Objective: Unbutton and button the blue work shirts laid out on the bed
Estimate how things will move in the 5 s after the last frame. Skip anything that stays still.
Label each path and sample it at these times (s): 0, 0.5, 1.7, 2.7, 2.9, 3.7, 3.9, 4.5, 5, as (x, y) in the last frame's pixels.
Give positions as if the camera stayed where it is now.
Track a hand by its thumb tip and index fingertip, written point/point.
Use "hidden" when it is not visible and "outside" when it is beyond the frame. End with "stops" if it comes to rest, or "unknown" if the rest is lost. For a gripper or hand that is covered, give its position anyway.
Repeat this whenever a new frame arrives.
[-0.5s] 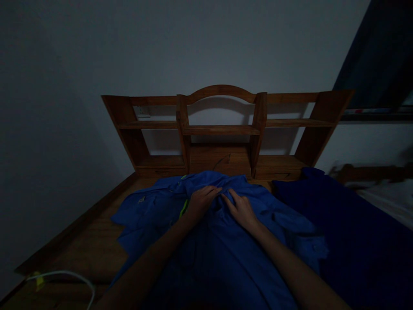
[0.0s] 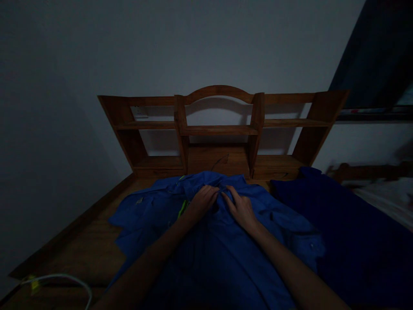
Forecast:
left hand: (217, 196)/(221, 192) (217, 197)/(220, 193) (219, 200)/(221, 198) (217, 198)/(219, 195) (216, 197)/(219, 195) (217, 195)/(219, 195) (217, 195)/(218, 194) (217, 194)/(216, 194) (204, 183)/(202, 174)
right hand: (226, 196)/(225, 187) (225, 197)/(224, 198) (227, 199)/(223, 193) (225, 200)/(221, 197) (224, 200)/(221, 197) (224, 197)/(224, 197) (223, 198)/(224, 195) (222, 201)/(223, 196) (229, 196)/(226, 190)

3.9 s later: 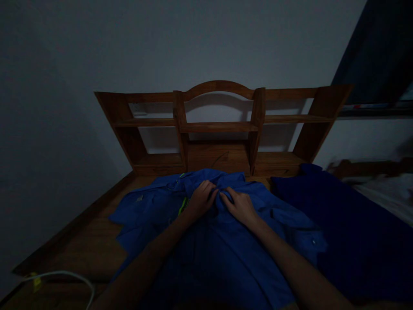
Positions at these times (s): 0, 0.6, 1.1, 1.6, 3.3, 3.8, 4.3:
left hand: (217, 192)/(218, 191) (217, 191)/(216, 191) (204, 180)/(202, 171) (198, 180)/(196, 181) (159, 167)/(157, 140) unknown
right hand: (223, 195)/(224, 192) (222, 198)/(223, 193) (229, 193)/(227, 187) (278, 178)/(285, 175) unknown

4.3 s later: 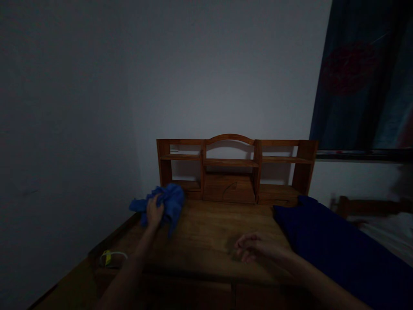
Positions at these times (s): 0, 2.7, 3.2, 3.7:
dark blue work shirt with reflective stripes: (342, 246) (249, 156) (222, 239) (221, 239)
right hand: (240, 243)/(236, 248) (384, 99)/(357, 107) (307, 270)/(304, 270) (313, 268)/(314, 264)

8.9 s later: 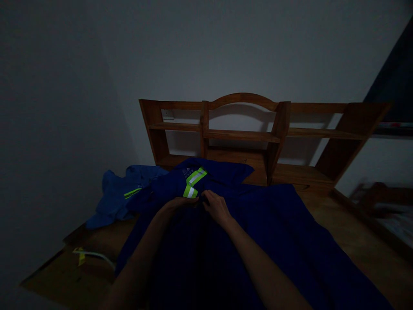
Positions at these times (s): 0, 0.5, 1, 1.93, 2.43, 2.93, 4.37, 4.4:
dark blue work shirt with reflective stripes: (226, 237) (225, 238) (223, 231) (224, 225) (227, 223) (228, 224) stops
left hand: (200, 199)/(198, 200) (196, 189)/(199, 191) unknown
right hand: (205, 202)/(202, 198) (205, 199)/(201, 195) (205, 197)/(200, 195) (207, 195)/(201, 191) (206, 197)/(200, 189) (214, 194)/(208, 183) (245, 179)/(242, 167) (246, 179)/(243, 167)

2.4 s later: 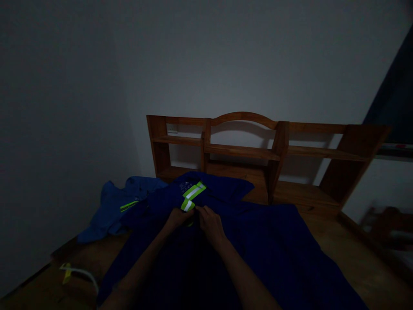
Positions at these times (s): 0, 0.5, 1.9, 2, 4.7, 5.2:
dark blue work shirt with reflective stripes: (223, 246) (223, 249) (226, 248) (226, 248) (227, 254) (228, 255)
left hand: (194, 212)/(189, 216) (187, 197)/(187, 200) (214, 207)/(216, 212) (215, 206)/(217, 211) unknown
right hand: (202, 216)/(196, 207) (210, 213)/(205, 201) (243, 197)/(241, 184) (245, 198)/(242, 185) (228, 230)/(226, 227) (229, 229)/(226, 224)

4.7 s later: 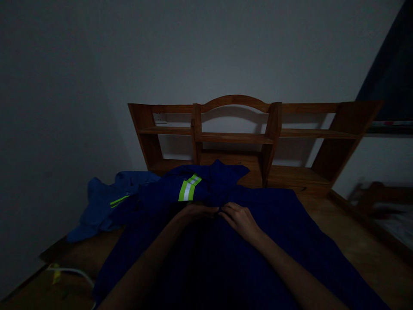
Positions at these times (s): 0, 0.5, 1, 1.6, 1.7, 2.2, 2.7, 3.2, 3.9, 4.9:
dark blue work shirt with reflective stripes: (223, 238) (224, 238) (225, 238) (225, 239) (224, 238) (224, 239) (224, 240) (224, 238) (226, 233) (232, 239)
right hand: (223, 215)/(221, 212) (224, 214)/(221, 210) (227, 209)/(222, 204) (227, 211)/(224, 209) (227, 210)/(225, 209) (229, 209)/(224, 208) (228, 210)/(220, 202) (242, 198)/(235, 191) (253, 217)/(248, 215) (257, 209)/(256, 206)

